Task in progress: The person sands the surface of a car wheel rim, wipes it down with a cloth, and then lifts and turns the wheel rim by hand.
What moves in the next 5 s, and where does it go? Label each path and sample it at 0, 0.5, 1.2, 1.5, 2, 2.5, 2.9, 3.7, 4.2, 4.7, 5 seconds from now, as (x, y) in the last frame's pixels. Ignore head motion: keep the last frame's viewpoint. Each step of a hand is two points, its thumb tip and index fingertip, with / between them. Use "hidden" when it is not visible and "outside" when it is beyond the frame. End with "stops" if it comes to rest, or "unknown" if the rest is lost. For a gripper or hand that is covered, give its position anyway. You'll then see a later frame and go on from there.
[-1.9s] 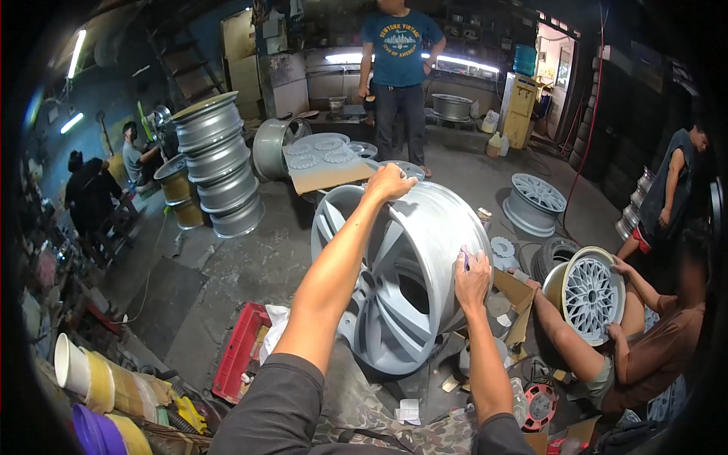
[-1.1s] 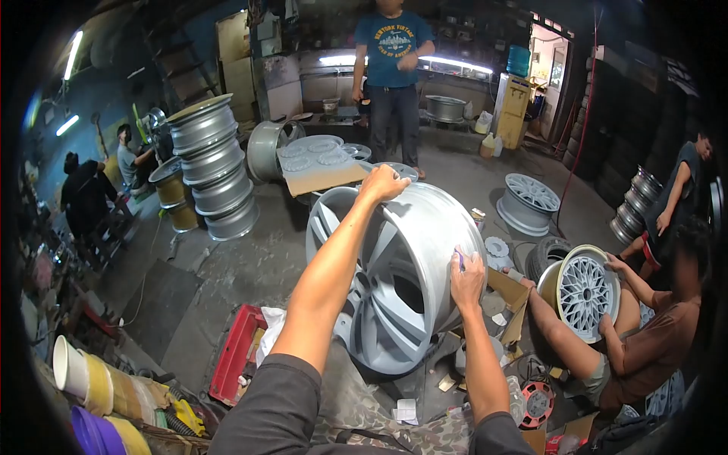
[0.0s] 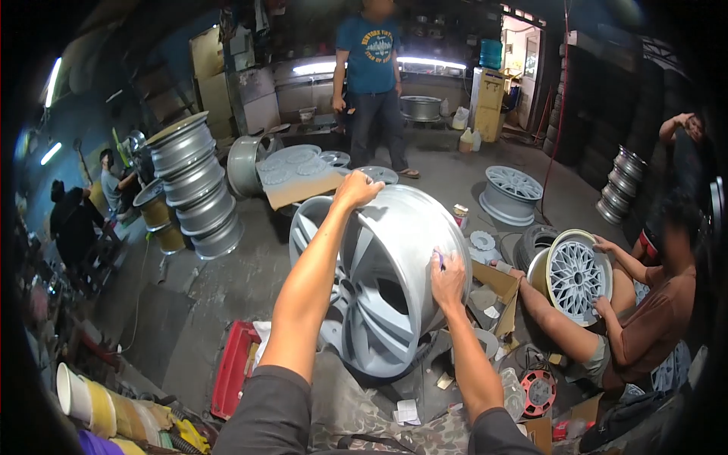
purple sandpaper piece: (441, 262) (442, 258) (428, 268) (432, 267) (440, 259) (442, 253) (447, 264) (445, 257) (446, 252) stops
left hand: (382, 187)/(368, 195) (381, 185)/(367, 195) (365, 174)/(352, 194) (362, 172)/(351, 192) (364, 175)/(353, 193) (363, 176)/(352, 195) (364, 174)/(352, 193) (364, 175)/(353, 196) (372, 179)/(358, 194) (610, 421)/(603, 362) (534, 247)/(497, 234)
right hand: (437, 257)/(439, 249) (438, 255)/(441, 246) (425, 263)/(426, 254) (426, 263)/(428, 258) (435, 256)/(438, 253) (437, 255)/(439, 245) (441, 261)/(440, 252) (440, 254)/(440, 245) (440, 250)/(441, 240) stops

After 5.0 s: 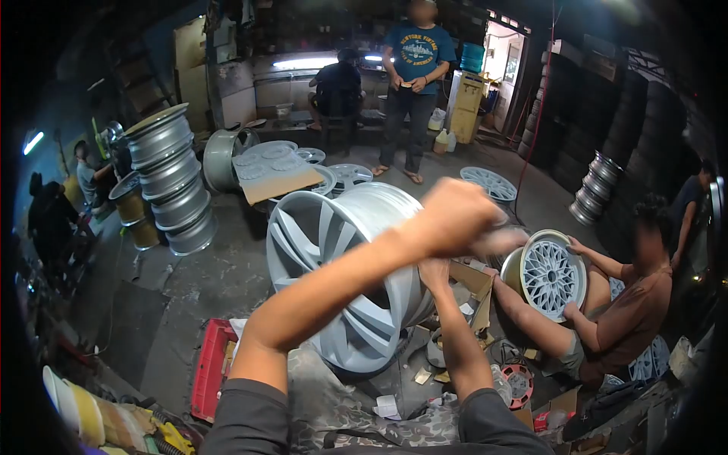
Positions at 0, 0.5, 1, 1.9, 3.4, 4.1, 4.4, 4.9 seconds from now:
purple sandpaper piece: (424, 248) (424, 247) (428, 257) (425, 255) (423, 252) (464, 285) (479, 298) (471, 294)
large silver split-spoke wheel rim: (355, 256) (355, 274) stops
left hand: (516, 242)/(480, 230) (359, 176)/(343, 196) (357, 177)/(343, 194) (354, 178)/(342, 194) (353, 177)/(341, 194) (504, 313)/(484, 290) outside/(541, 436) outside/(494, 435)
right hand: (419, 249)/(421, 237) (418, 248)/(419, 238) (422, 253)/(423, 243) (421, 253)/(421, 238) (419, 251)/(420, 236) (472, 293)/(473, 279) (476, 298)/(475, 288) (469, 297)/(467, 287)

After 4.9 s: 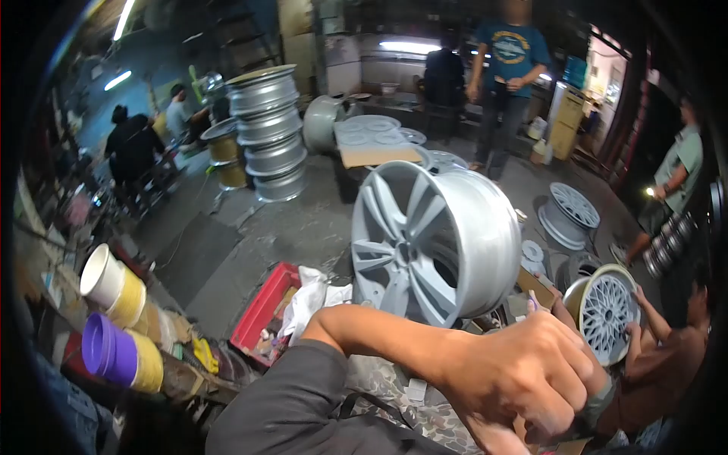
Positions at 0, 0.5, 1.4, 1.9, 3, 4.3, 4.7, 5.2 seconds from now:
left hand: outside/(522, 401) (587, 410)/(639, 365) (264, 65)/(244, 57) (462, 173)/(458, 159) (493, 250)/(486, 203) (458, 162)/(438, 177) stops

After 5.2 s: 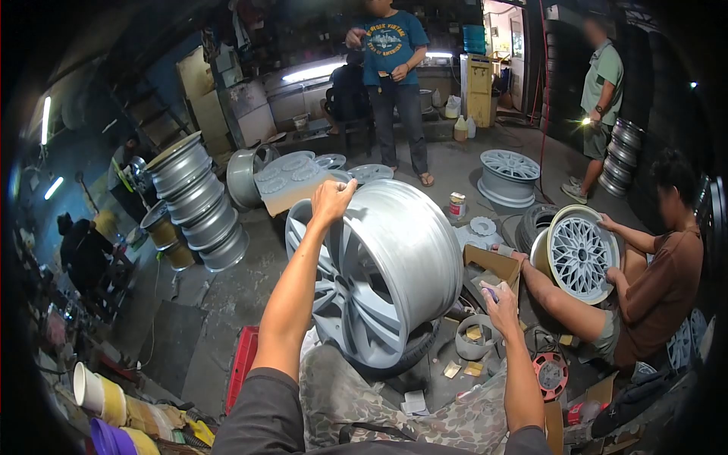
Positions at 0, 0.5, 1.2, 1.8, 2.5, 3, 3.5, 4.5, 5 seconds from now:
left hand: (355, 182)/(342, 202) (355, 182)/(344, 201) (355, 182)/(344, 201) (355, 183)/(345, 201) (357, 185)/(350, 195) (288, 149)/(285, 151) (142, 167)/(130, 171) (345, 179)/(343, 193) (345, 181)/(343, 195)

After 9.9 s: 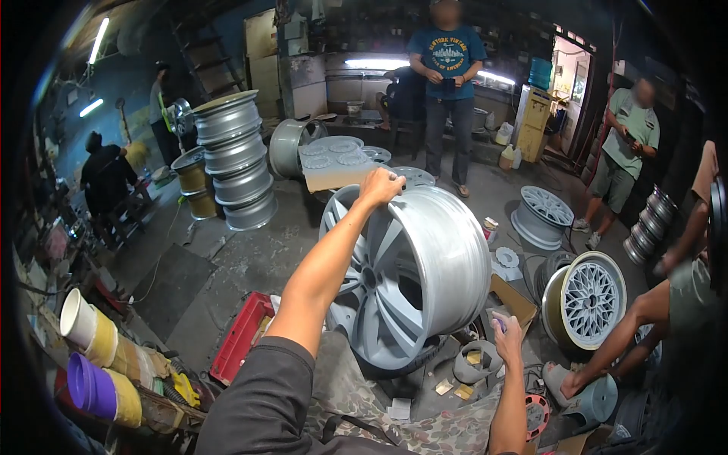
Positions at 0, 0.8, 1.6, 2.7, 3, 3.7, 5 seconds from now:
purple sandpaper piece: (502, 323) (502, 324) (502, 325) (512, 331) (509, 330) (512, 335) (452, 274)
left hand: (403, 180)/(398, 192) (404, 180)/(398, 191) (404, 180)/(398, 190) (467, 308)/(471, 279) (444, 320)/(464, 279) (488, 347)/(478, 335) (413, 181)/(396, 198)
right hand: (495, 321)/(496, 314) (496, 321)/(496, 314) (496, 323)/(496, 316) (507, 330)/(507, 322) (504, 329)/(504, 322) (507, 333)/(506, 326) (451, 265)/(452, 261)

